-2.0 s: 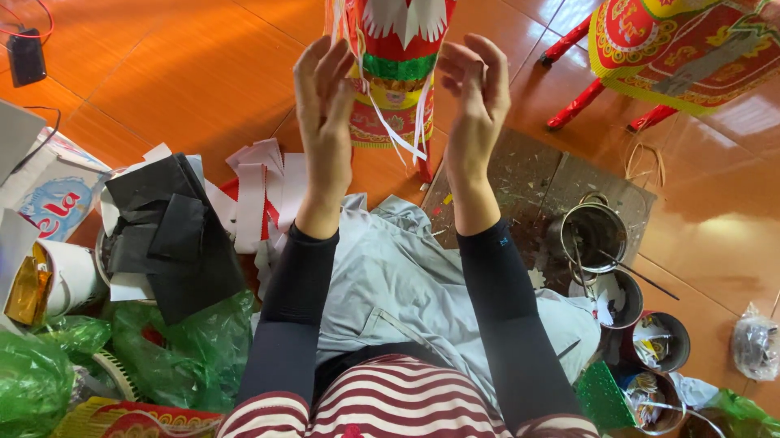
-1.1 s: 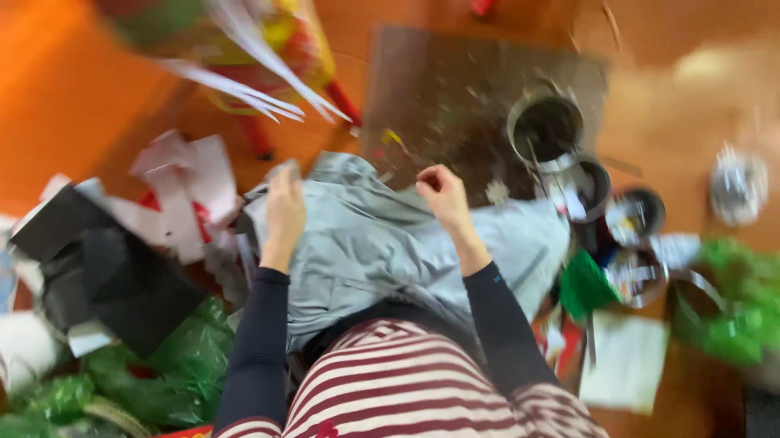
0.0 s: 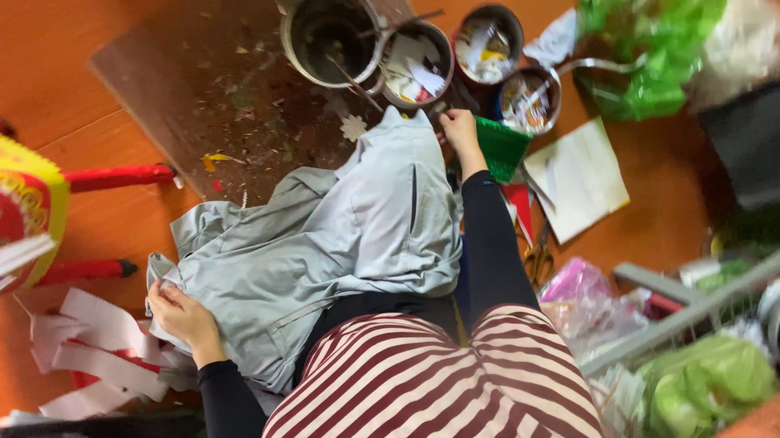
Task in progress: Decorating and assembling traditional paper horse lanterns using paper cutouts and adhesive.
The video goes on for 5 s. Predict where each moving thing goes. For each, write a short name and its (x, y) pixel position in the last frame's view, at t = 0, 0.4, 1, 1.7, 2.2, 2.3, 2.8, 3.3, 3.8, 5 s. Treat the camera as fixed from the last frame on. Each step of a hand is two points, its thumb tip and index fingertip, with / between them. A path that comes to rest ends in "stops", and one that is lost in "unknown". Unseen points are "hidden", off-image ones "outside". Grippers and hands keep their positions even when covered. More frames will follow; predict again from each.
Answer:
red paper horse with white tassels: (30, 213) (30, 213) outside outside outside outside (10, 168) (11, 173) (7, 181) (14, 184)
left hand: (165, 287)/(158, 280) outside outside outside (86, 435)/outside (90, 437)/outside (114, 433)/outside (118, 428)/outside (104, 432)/outside (118, 427)/outside
right hand: (437, 114)/(436, 117) (482, 113)/(485, 114) (55, 59)/(63, 37) unknown

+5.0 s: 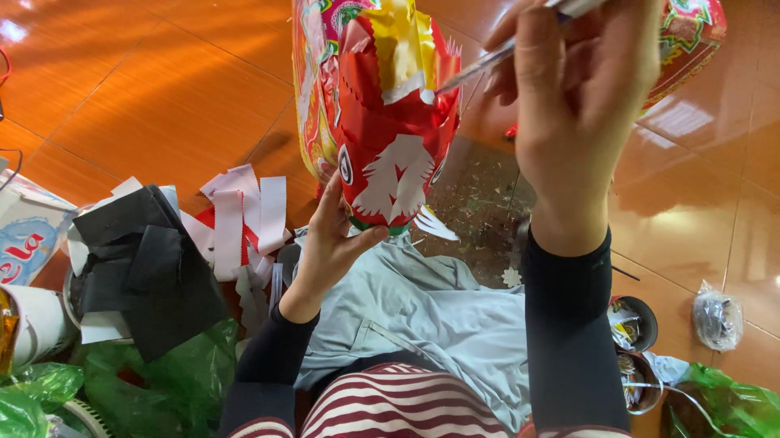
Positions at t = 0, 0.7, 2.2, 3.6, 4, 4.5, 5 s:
red paper horse with white tassels: (375, 109) (377, 113) (366, 117) (364, 120) (362, 125) (359, 112) (384, 104)
white and blue ballpoint pen: (530, 36) (554, 95) (386, 127) (420, 61) (393, 43) (379, 127) (624, 125)
left hand: (385, 232)/(350, 162) (385, 238)/(352, 169) (412, 242)/(378, 171) (411, 234)/(375, 164) (413, 237)/(377, 167) (408, 243)/(375, 173) (394, 255)/(359, 184)
right hand: (534, 41)/(546, 33) (547, 84)/(571, 84) (410, 131)/(387, 99) (383, 83)/(411, 75) (371, 89)/(400, 56) (393, 133)/(404, 120) (642, 127)/(621, 109)

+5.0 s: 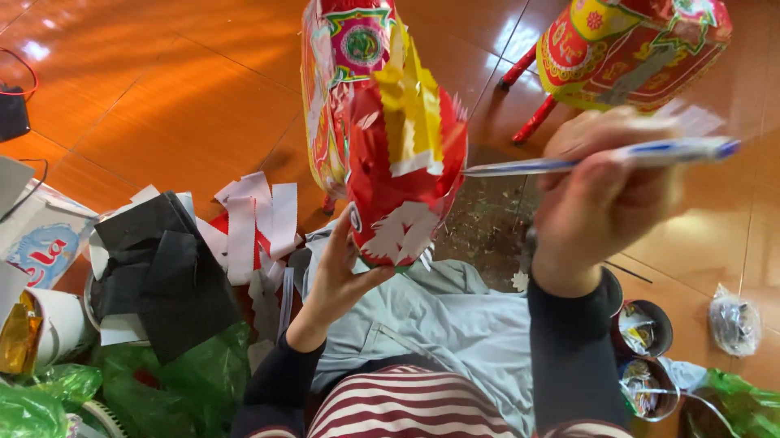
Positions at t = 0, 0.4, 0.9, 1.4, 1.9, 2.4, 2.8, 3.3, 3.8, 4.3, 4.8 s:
white and blue ballpoint pen: (603, 159) (556, 171) (548, 173) (542, 224) (542, 215) (554, 181) (534, 176) (555, 161) (545, 205) (489, 227) (491, 214)
right hand: (619, 164)/(602, 142) (559, 169)/(549, 159) (539, 162)/(529, 161) (532, 231)/(530, 201) (507, 231)/(511, 196) (543, 181)/(533, 167) (502, 160)/(508, 165) (546, 146)/(534, 154) (535, 179)/(527, 169) (471, 190)/(468, 180) (464, 187)/(457, 179)

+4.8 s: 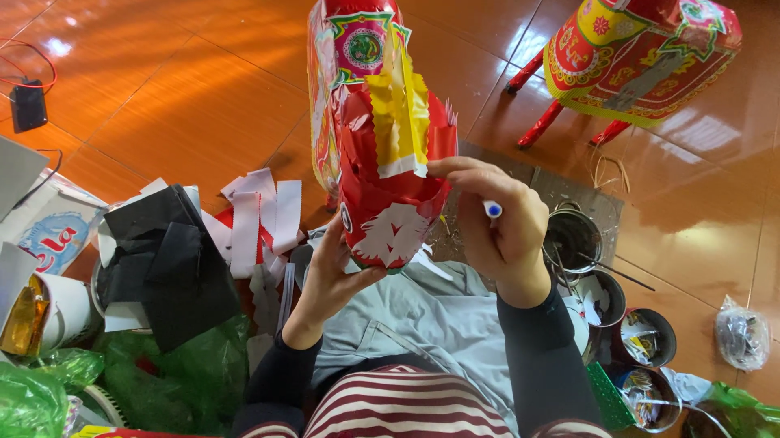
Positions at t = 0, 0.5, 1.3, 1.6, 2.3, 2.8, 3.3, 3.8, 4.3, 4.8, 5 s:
red paper horse with white tassels: (380, 128) (383, 127) (379, 128) (380, 130) (382, 134) (376, 115) (362, 86) (362, 90) (415, 169) stops
white and blue ballpoint pen: (492, 213) (482, 209) (587, 176) (551, 140) (485, 137) (649, 182) (556, 208) (487, 239) (588, 290) hidden hidden
left hand: (383, 274)/(352, 202) (385, 274)/(355, 203) (383, 276)/(351, 205) (385, 278)/(357, 209) (387, 277)/(358, 210) (383, 239)/(348, 169) (350, 148)/(321, 70) (355, 160)/(324, 91) (347, 245)/(347, 222) (379, 278)/(381, 262) (378, 275)/(379, 266)
right hand: (466, 186)/(459, 178) (469, 180)/(463, 168) (636, 183)/(595, 155) (577, 131)/(550, 128) (448, 139)/(454, 143) (698, 190)/(682, 160) (573, 184)/(562, 188) (480, 224)/(476, 220) (585, 285)/(581, 287) (557, 360)/(561, 359) (544, 364)/(545, 359)

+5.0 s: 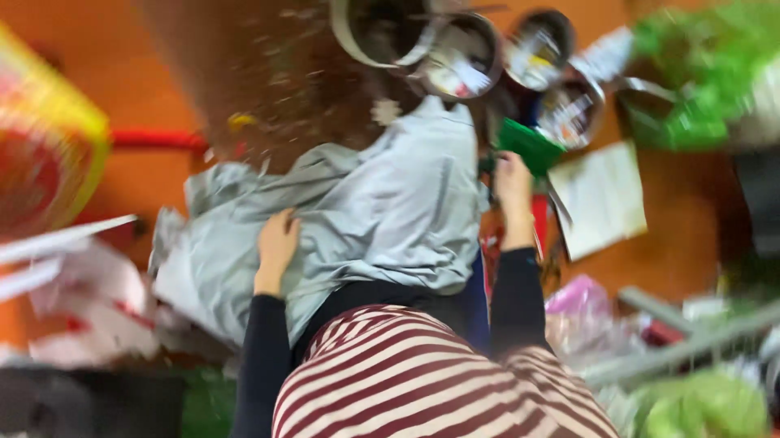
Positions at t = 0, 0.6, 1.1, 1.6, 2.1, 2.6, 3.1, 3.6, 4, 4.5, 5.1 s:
translucent green plastic bag with red pieces: (695, 73) (695, 73) (673, 168) (649, 167) (637, 165) (607, 170) (599, 161) (608, 167) (608, 163) (605, 145) (605, 145)
pointed red paper ears: hidden hidden hidden hidden hidden hidden hidden hidden (614, 134) (528, 157) (300, 226)
left hand: (300, 221)/(294, 210) (296, 221)/(293, 212) (297, 220)/(295, 211) (292, 219)/(291, 211) (293, 220)/(291, 213) (295, 218)/(293, 213) (293, 222)/(292, 215) (295, 220)/(293, 213) (294, 222)/(292, 214) (315, 200)/(315, 189) (296, 257)/(290, 250)
right hand: (502, 158)/(501, 150) (647, 135)/(669, 124) (727, 256)/(737, 256) (616, 162)/(636, 150) (624, 191)/(623, 189) (558, 182)/(559, 179) (567, 167)/(570, 170) (591, 173)/(599, 174) (593, 157)/(599, 159) (544, 181)/(546, 174) (321, 191)/(313, 191)

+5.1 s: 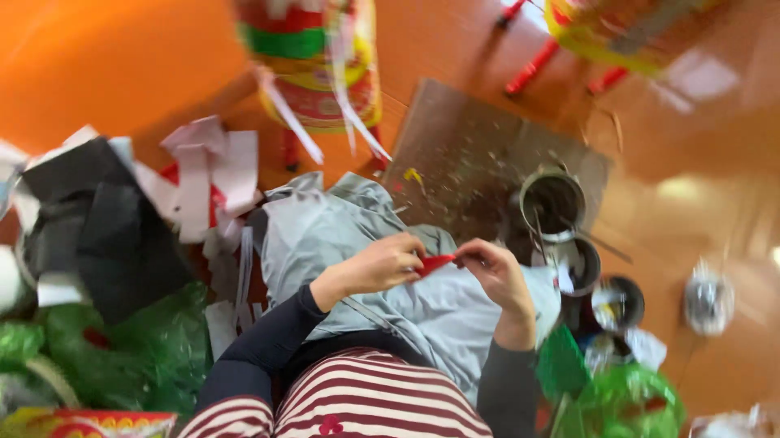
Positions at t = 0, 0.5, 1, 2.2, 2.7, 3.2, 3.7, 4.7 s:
pointed red paper ears: (435, 263) (421, 212) (428, 199) (389, 213) (373, 203) (405, 181) (403, 164) (409, 175)
wooden glue applicator stick: hidden hidden hidden (550, 207) (534, 198) (536, 197) (455, 216) (449, 223)
left hand: (416, 279)/(419, 271) (422, 243)/(412, 237) (420, 219)/(412, 216) (394, 230)/(392, 226) (379, 217)/(382, 218) (408, 195)/(416, 192) (409, 182)/(420, 183) (399, 194)/(399, 203)
right hand: (466, 256)/(462, 252) (430, 251)/(425, 247) (438, 234)/(431, 232) (550, 222)/(548, 209) (544, 227)/(543, 218) (541, 239)/(534, 228) (487, 258)/(482, 242) (484, 254)/(482, 243)

